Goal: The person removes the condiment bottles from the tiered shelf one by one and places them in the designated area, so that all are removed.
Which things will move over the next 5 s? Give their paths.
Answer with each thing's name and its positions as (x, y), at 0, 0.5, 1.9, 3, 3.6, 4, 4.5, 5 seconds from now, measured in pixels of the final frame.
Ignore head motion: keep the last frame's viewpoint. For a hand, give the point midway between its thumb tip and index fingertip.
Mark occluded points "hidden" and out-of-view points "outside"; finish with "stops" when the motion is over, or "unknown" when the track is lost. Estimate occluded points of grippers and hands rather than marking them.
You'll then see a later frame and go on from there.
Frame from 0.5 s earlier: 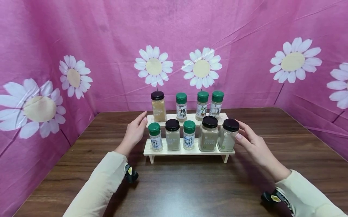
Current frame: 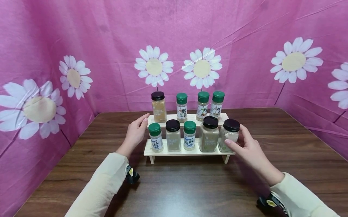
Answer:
black-lidded jar of pale powder: (229, 136) (229, 135) (238, 133) (253, 118) (247, 118) (244, 120) (243, 121) (241, 120)
right hand: (234, 133) (231, 135) (240, 132) (255, 116) (250, 116) (248, 117) (246, 119) (248, 114)

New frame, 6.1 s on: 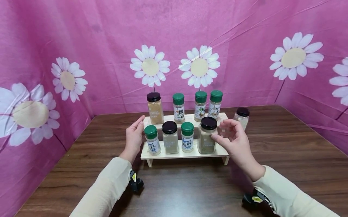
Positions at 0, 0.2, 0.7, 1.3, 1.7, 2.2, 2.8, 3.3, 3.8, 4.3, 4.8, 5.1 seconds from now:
large black-lidded jar of brown powder: (208, 135) (208, 135) (208, 135) (208, 135) (208, 135) (208, 134) (215, 131) (219, 129) (228, 125) (236, 123) (241, 124) (245, 123)
right hand: (223, 130) (218, 135) (213, 136) (211, 138) (212, 137) (213, 136) (219, 131) (224, 128) (233, 125) (242, 123) (248, 125) (252, 124)

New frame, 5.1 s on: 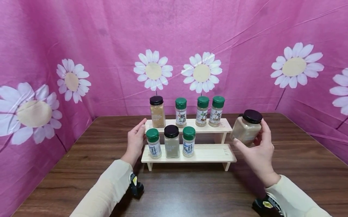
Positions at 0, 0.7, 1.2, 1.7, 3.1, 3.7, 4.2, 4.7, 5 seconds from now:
large black-lidded jar of brown powder: (246, 129) (256, 130) (263, 129) (267, 128) (261, 127) (259, 126) stops
right hand: (253, 130) (263, 130) (270, 129) (274, 128) (268, 128) (265, 126) (265, 126) (269, 125) (277, 121)

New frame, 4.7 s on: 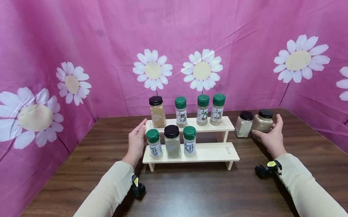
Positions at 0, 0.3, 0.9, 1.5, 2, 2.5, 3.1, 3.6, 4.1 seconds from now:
right hand: (273, 122) (281, 118) (278, 109) (254, 120) (224, 132) (205, 138) (195, 142) stops

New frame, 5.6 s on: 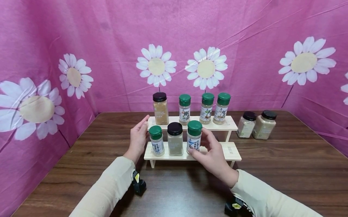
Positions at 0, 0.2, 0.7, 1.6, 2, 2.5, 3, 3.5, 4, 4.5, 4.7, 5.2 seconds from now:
green-capped shaker with blue and white label: (194, 137) (197, 136) (205, 131) (229, 130) (239, 129) (248, 130) (261, 129) (274, 128) (287, 127) (291, 128) (290, 128) (287, 129)
right hand: (197, 140) (200, 138) (208, 133) (232, 132) (243, 130) (253, 132) (265, 130) (277, 127) (291, 125) (296, 128) (294, 129) (290, 130)

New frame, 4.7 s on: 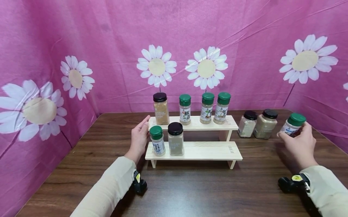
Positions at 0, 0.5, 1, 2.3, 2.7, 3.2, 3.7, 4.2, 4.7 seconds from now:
green-capped shaker with blue and white label: (291, 127) (288, 128) (285, 127) (282, 125) stops
right hand: (295, 128) (292, 129) (291, 129) (290, 126) (295, 123) (298, 116) (263, 125) (208, 134) (182, 140)

